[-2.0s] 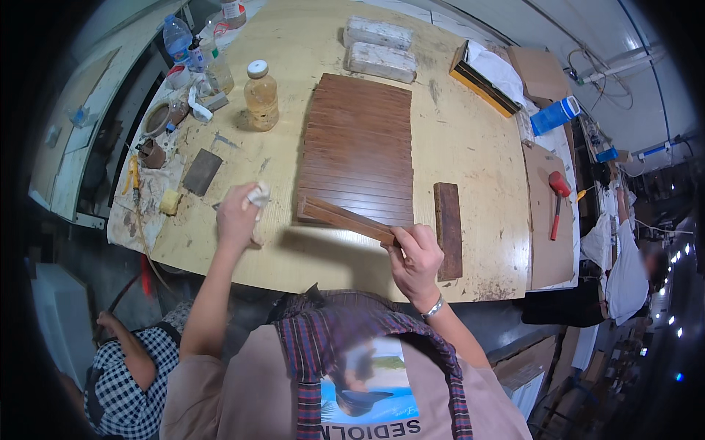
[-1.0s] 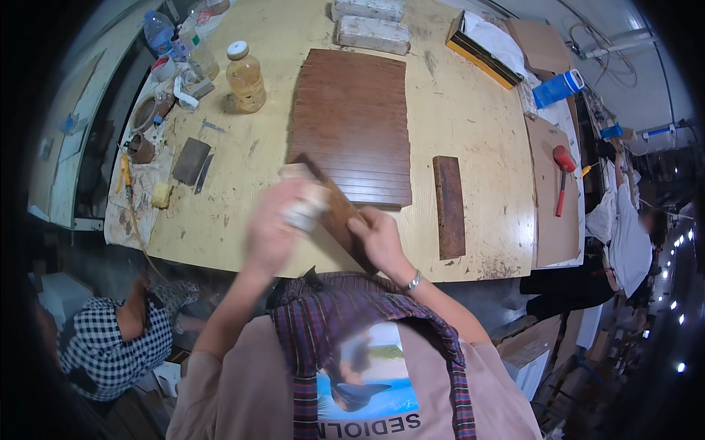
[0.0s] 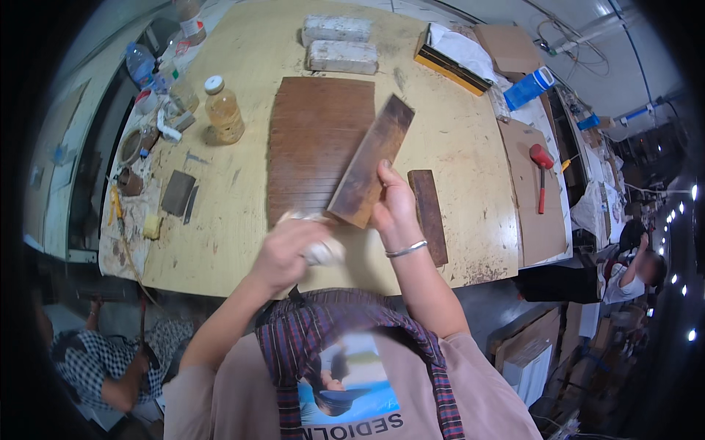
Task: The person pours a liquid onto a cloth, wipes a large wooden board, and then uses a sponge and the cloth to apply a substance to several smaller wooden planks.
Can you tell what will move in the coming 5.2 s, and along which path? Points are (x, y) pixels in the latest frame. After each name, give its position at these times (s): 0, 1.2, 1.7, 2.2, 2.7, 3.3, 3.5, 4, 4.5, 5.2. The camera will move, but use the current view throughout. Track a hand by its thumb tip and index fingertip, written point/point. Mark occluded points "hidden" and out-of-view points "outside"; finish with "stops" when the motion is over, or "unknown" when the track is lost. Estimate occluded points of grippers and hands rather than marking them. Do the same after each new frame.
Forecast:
dark mottled wooden plank: (371, 161) (366, 177) (356, 177) (343, 198) (340, 172) (332, 197) (334, 198) (319, 219) (351, 190) (385, 172)
stained white cloth: (319, 247) (322, 230) (299, 260) (228, 213) stops
yellow sponge: (152, 225) (152, 225) (152, 225) (152, 225) (154, 217) (289, 169) (319, 199) (277, 150) (274, 153) (267, 195)
left hand: (306, 234)/(328, 223) (349, 247)/(344, 227) (343, 252)/(334, 233) (190, 233)/(179, 227) (159, 225)/(149, 216) (292, 183)/(290, 158) (314, 209)/(320, 179) (275, 161)/(271, 135) (284, 173)/(273, 149) (271, 206)/(260, 184)
right hand: (382, 159)/(371, 158) (368, 176)/(339, 175) (373, 181)/(339, 186) (364, 193)/(347, 204) (351, 178)/(340, 170) (342, 181)/(324, 188) (342, 189)/(324, 193) (331, 233)/(317, 222) (356, 195)/(347, 181) (397, 162)/(385, 152)

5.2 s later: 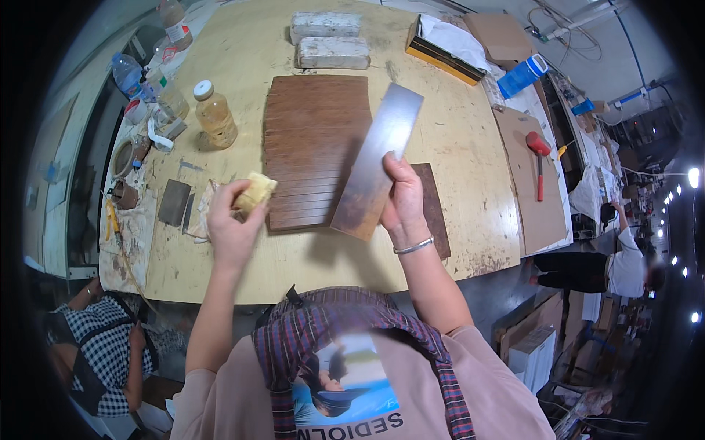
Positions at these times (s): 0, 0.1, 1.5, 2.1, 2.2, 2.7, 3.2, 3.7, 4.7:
dark mottled wooden plank: (376, 162) (369, 164) (341, 218) (428, 193) (434, 213) stops
orange-streaked wooden plank: hidden hidden hidden hidden hidden (326, 225) (366, 185) (332, 206) (380, 160)
dark brown wooden plank: hidden hidden hidden hidden hidden (321, 240) (329, 226) stops
yellow sponge: (254, 192) (256, 192) (275, 152) (267, 194) (265, 196) (244, 205) (284, 204) (339, 238) (348, 241)
left hand: (260, 205)/(247, 182) (256, 208)/(247, 187) (272, 163)/(265, 142) (264, 203)/(261, 188) (263, 207)/(259, 192) (241, 214)/(239, 201) (284, 221)/(273, 201) (330, 242)/(347, 220) (336, 251)/(340, 225)
right hand: (389, 152)/(375, 143) (390, 154)/(375, 144) (365, 188)/(306, 201) (416, 202)/(430, 190) (376, 217)/(381, 205) (354, 242)/(351, 227) (374, 196)/(372, 190) (344, 217)/(341, 210) (379, 173)/(386, 165)

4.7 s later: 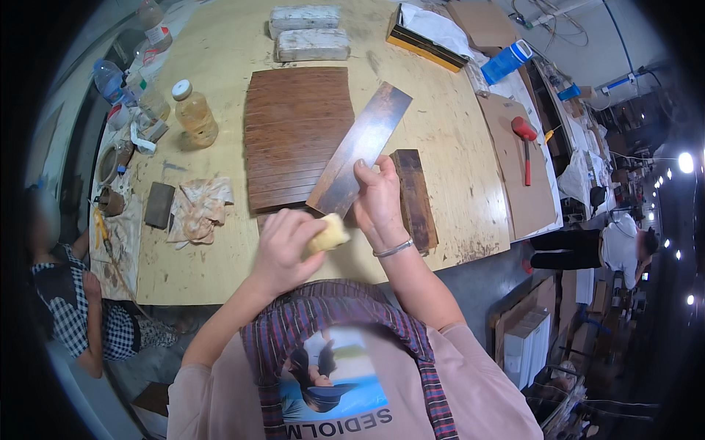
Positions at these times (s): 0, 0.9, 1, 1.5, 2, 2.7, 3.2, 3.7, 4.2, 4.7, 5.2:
orange-streaked wooden plank: (359, 150) (381, 149) (377, 151) (389, 153) (372, 161) (308, 215) (325, 203) (309, 220) (324, 208) (310, 196) (288, 137)
stained white cloth: (199, 209) (199, 209) (199, 209) (199, 209) (199, 209) (199, 209) (199, 209) (199, 209) (199, 209) (186, 205) (288, 177)
yellow sponge: (328, 233) (333, 229) (344, 255) (330, 235) (285, 217) (258, 160) (325, 199) (232, 135) (178, 182) (136, 241) (136, 241)
left hand: (318, 244)/(320, 218) (319, 248)/(323, 227) (324, 263)/(335, 245) (323, 249)/(326, 229) (289, 240)/(283, 217) (260, 181)/(252, 159) (317, 214)/(315, 192) (245, 146)/(234, 132) (185, 186)/(174, 180) (210, 209)/(199, 191) (298, 209)/(305, 183)
right hand: (358, 162)/(365, 154) (371, 162)/(385, 156) (369, 162)/(382, 154) (376, 164)/(388, 157) (375, 168)/(377, 157) (319, 227)/(309, 207) (323, 199)/(298, 209) (313, 229)/(282, 238) (337, 211)/(295, 227) (330, 188)/(291, 198) (331, 177)/(303, 183)

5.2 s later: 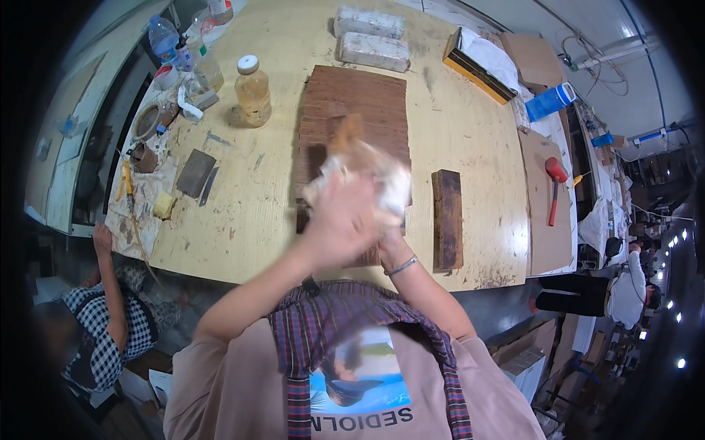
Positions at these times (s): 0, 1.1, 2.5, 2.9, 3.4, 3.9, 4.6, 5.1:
orange-streaked wooden plank: (351, 137) (389, 177) (445, 199) (448, 210) (452, 219) stops
dark brown wooden plank: (302, 220) (302, 220) (302, 220) (302, 220) (355, 221) (337, 236) (304, 215) (245, 209)
stained white cloth: (363, 181) (407, 233) (267, 157) (284, 222) (282, 220) (287, 218) (271, 197) (265, 183)
left hand: (355, 212)/(367, 189) (338, 237)/(353, 221) (251, 153)/(247, 141) (276, 219)/(273, 209) (280, 216)/(274, 210) (296, 216)/(280, 198) (267, 182)/(271, 170) (227, 191)/(236, 200)
right hand: (385, 186)/(355, 186) (401, 176)/(373, 169) (430, 221)/(456, 197) (433, 232)/(466, 207) (383, 236)/(385, 217) (364, 250)/(365, 224) (340, 251)/(353, 221) (291, 239)/(292, 209)

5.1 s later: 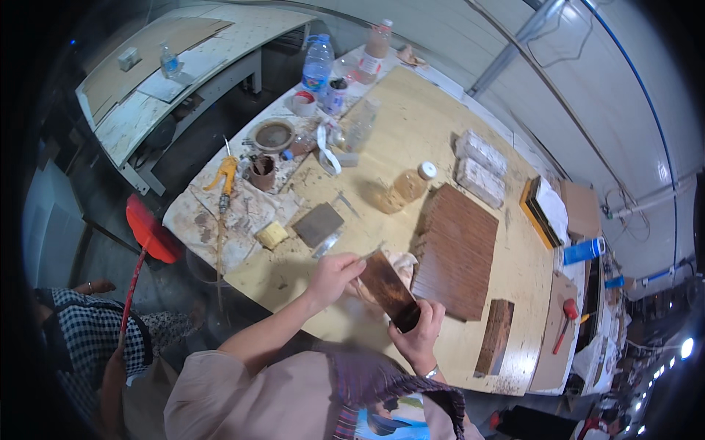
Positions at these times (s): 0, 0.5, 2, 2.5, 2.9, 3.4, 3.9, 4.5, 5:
dark brown wooden plank: (389, 289) (365, 283) (369, 262) stops
yellow sponge: (272, 234) (272, 233) (362, 304) (322, 269) (293, 235) (291, 218) (291, 205) (280, 176) (276, 178)
paste-covered spatula: hidden hidden hidden hidden (259, 157) (259, 164) (259, 164) (247, 166) (256, 167)
left hand: (361, 262)/(363, 272) (272, 242)/(266, 222) (327, 319)/(335, 319) (233, 169)/(236, 170) (260, 156)/(257, 155) (257, 165)/(257, 161) (254, 166)/(253, 164) (233, 181)/(233, 180) (244, 189)/(243, 191)
right hand: (397, 321)/(417, 301) (379, 313)/(395, 289) (378, 298)/(355, 287) (335, 263)/(322, 257) (302, 227)/(291, 226) (303, 212)/(292, 215) (304, 203)/(293, 199) (291, 179)/(284, 175) (286, 182)/(278, 172)

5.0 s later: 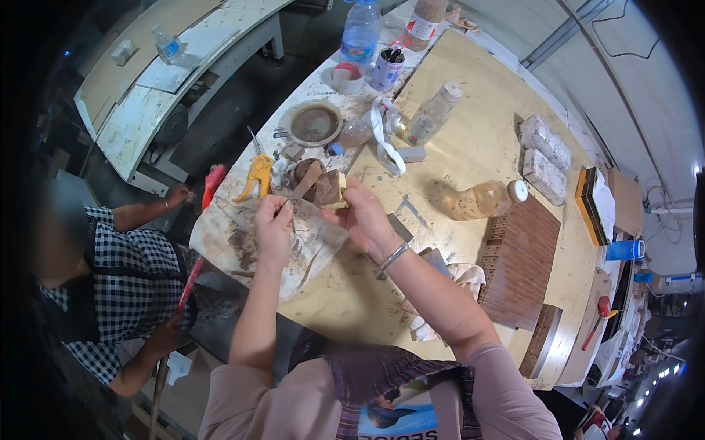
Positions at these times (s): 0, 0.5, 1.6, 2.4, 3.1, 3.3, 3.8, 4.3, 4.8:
dark brown wooden plank: (436, 269) (436, 269) (436, 269) (436, 269) (436, 269) (436, 269) (436, 269) (427, 277) (451, 283)
yellow sponge: (331, 189) (337, 191) (345, 191) (336, 204) (354, 236) (348, 247) (325, 271) (388, 312) (412, 333)
paste-covered spatula: (305, 183) (321, 197) (329, 198) (321, 198) (298, 181) (299, 181) (299, 181) hidden hidden
left hand: (293, 206)/(292, 209) (299, 210)/(298, 212) (305, 226)/(302, 229) (304, 217)/(303, 220) (285, 207)/(286, 202) (325, 248)/(331, 241) (307, 278)/(317, 260) (371, 315)/(374, 306) (399, 337)/(414, 322)
right hand: (344, 193)/(332, 179) (345, 192)/(335, 181) (354, 191)/(348, 187) (349, 203)/(337, 195) (367, 239)/(354, 230) (362, 246)/(355, 239) (400, 295)/(406, 282) (435, 314)/(455, 288) (464, 310)/(474, 286)

